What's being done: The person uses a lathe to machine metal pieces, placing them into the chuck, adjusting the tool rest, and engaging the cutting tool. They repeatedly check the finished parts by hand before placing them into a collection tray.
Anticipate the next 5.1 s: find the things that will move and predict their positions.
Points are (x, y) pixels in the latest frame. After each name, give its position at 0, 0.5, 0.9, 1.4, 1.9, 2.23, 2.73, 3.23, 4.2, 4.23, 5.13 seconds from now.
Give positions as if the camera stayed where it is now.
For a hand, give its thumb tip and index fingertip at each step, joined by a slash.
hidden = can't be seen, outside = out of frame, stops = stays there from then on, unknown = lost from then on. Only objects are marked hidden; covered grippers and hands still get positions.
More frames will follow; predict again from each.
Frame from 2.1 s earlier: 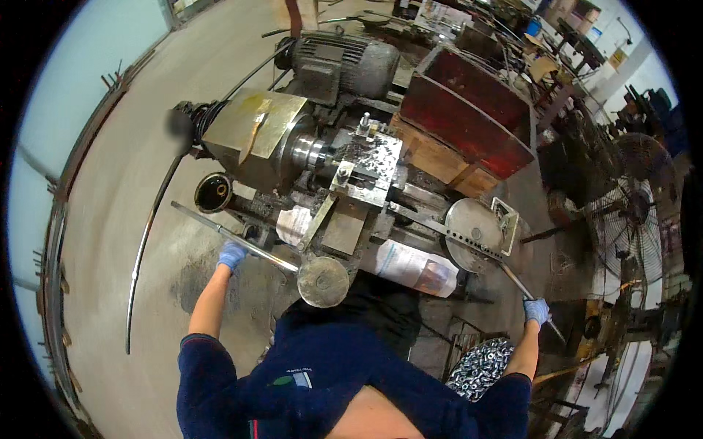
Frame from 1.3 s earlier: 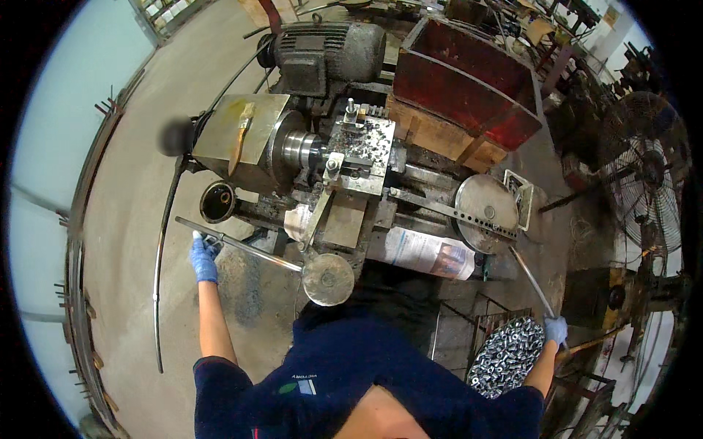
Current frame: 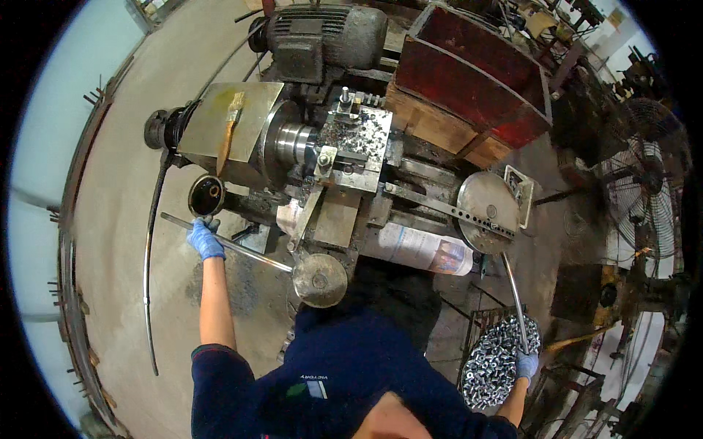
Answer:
steel feed lever with large round disc: (513, 285) (514, 285) (514, 285) (514, 287) (514, 288) (514, 287) (515, 281) (531, 266) (534, 270) (531, 269) (532, 264)
lathe tool slide block: (357, 147) (360, 145) (361, 148) (363, 150) (363, 150) (363, 149) (376, 145) (368, 142) (367, 152) (359, 154) (361, 144)
left hand: (199, 218)/(200, 217) (202, 217)/(203, 216) (199, 219)/(202, 219) (199, 218)/(201, 218) (200, 218)/(203, 217) (198, 218)/(202, 217) (195, 220)/(198, 217) (255, 187)/(261, 196) (257, 193)/(259, 198) (258, 196)/(260, 201) (275, 209)/(273, 207)
right hand: (518, 349)/(527, 354) (518, 349)/(530, 354) (517, 350)/(530, 354) (514, 352)/(529, 358) (514, 352)/(526, 361) (513, 353)/(525, 359) (514, 354)/(530, 355) (549, 315)/(556, 320) (557, 309)/(561, 314) stops

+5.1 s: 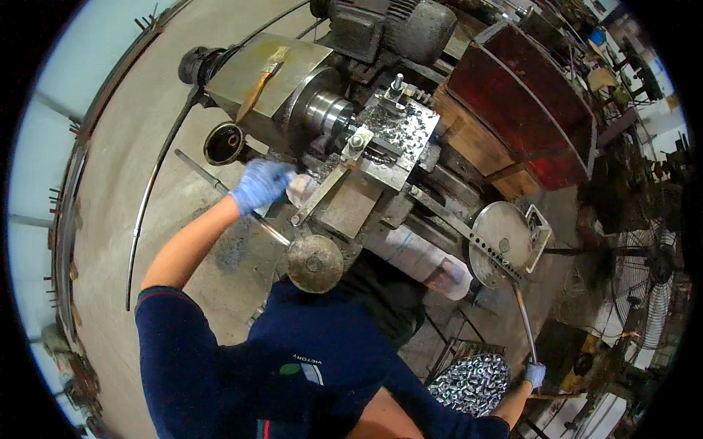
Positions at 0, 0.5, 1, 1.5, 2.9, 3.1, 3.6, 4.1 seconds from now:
steel feed lever with large round disc: (524, 311) (523, 312) (522, 314) (522, 313) (508, 324) stops
lathe tool slide block: (397, 137) (410, 138) (413, 139) (415, 138) (412, 146) stops
left hand: (291, 176)/(291, 172) (297, 167)/(280, 165) (295, 155)/(286, 162) (293, 158)/(288, 161) (214, 161)/(219, 161) stops
right hand: (532, 361)/(534, 366) (522, 365)/(525, 373) (519, 370)/(525, 378) (519, 371)/(524, 378) (483, 390)/(493, 399) (481, 390)/(497, 396) (481, 394)/(495, 399) (480, 392)/(490, 397)

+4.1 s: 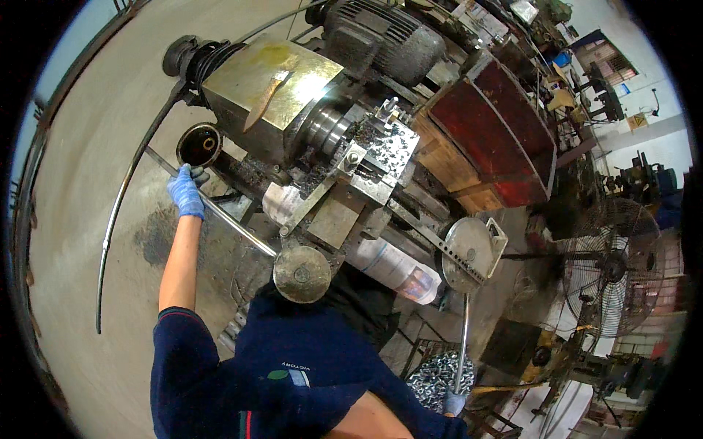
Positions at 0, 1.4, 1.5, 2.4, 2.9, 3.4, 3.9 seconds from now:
steel feed lever with large round disc: (465, 320) (465, 324) (465, 324) (465, 323) (465, 320) (499, 290) (511, 283)
left hand: (186, 165)/(190, 166) (187, 162)/(192, 165) (187, 163)/(192, 165) (187, 164)/(191, 164) (186, 163)/(190, 164) (185, 167)/(188, 170) (201, 187)/(197, 187)
right hand: (449, 386)/(459, 390) (453, 389)/(453, 394) (454, 388)/(452, 393) (446, 388)/(453, 394) (449, 364)/(460, 370) (509, 303)/(519, 304) (467, 317)/(477, 319)

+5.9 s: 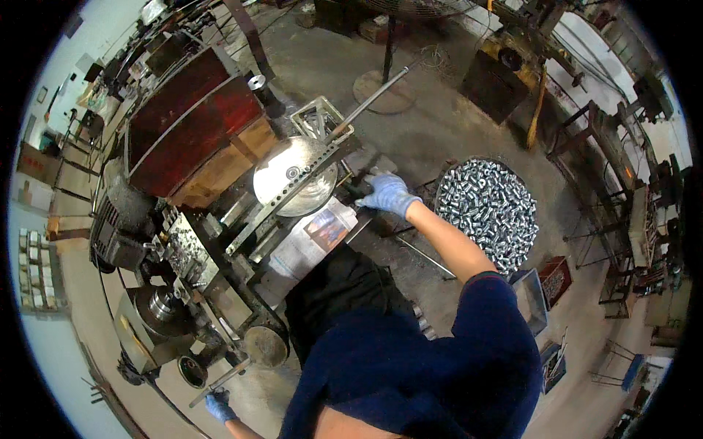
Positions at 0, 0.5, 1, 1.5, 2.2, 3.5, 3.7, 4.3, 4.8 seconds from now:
steel feed lever with small round disc: (227, 376) (228, 383) (230, 391) (214, 390) (204, 384) (205, 386) (208, 388) (216, 391) (226, 390)
left hand: (207, 390)/(211, 387) (197, 385)/(207, 385) (200, 387)/(209, 387) (197, 385)/(205, 381) (193, 382)/(199, 379) (192, 385)/(199, 380) (194, 387)/(202, 382) (201, 386)/(207, 388) (206, 384)/(211, 384)
right hand: (359, 202)/(367, 177) (353, 152)/(358, 139) (322, 117)/(333, 111) (361, 185)/(365, 171) (348, 225)/(359, 208) (325, 194)/(325, 185) (330, 189)/(333, 171) (336, 180)/(349, 153) (340, 182)/(349, 159)

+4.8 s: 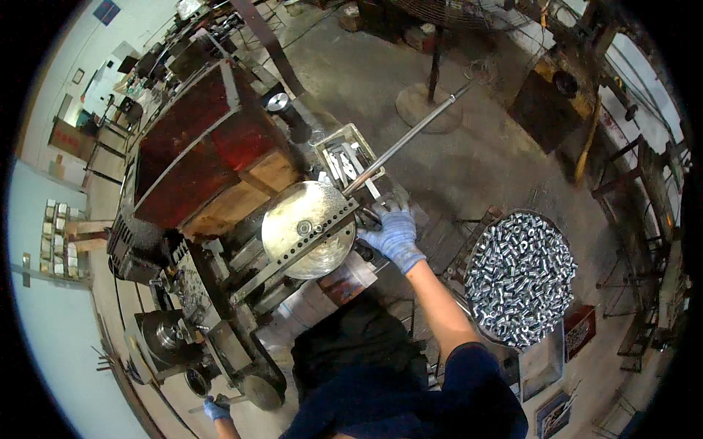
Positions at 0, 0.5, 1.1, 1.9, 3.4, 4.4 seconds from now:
steel feed lever with small round disc: (226, 403) (237, 399) (251, 426) (259, 430) (255, 400) (227, 403)
steel wrench: hidden hidden hidden hidden (308, 115) (236, 395)
left hand: (208, 394)/(212, 395) (212, 394)/(216, 392) (227, 415)/(230, 415) (232, 420)/(235, 419) (222, 395)/(226, 391) (218, 392)/(231, 381)
right hand: (361, 233)/(375, 204) (382, 219)/(393, 196) (320, 163)/(327, 157) (301, 200)/(299, 184) (309, 129)/(310, 120) (252, 413)/(250, 391)

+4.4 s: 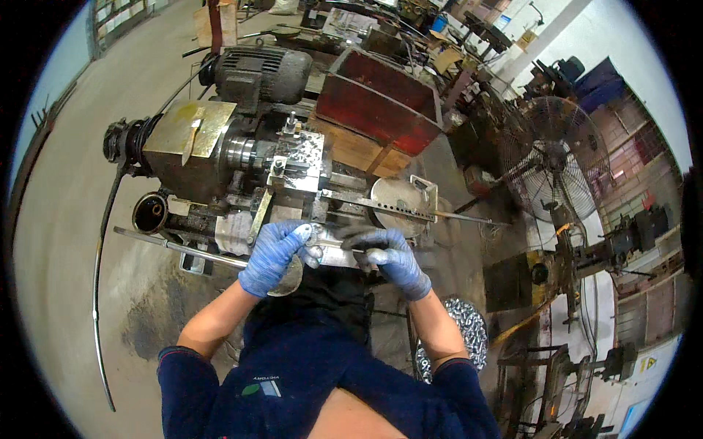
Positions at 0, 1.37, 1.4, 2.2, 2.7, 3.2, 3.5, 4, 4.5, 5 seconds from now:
steel wrench: (333, 243) (334, 145) (333, 145) (329, 148) (329, 118) (330, 138) (327, 145) (335, 148) (331, 148) (329, 142)
left hand: (310, 228)/(319, 232) (193, 220)/(187, 225) stops
right hand: (372, 257)/(348, 248) (331, 143)/(337, 150) (330, 144)/(336, 150) (324, 148)/(331, 152) (328, 118)/(334, 132) (327, 137)/(333, 146) (324, 145)/(332, 153) (334, 144)/(339, 154) (329, 146)/(334, 153) (327, 138)/(332, 147)

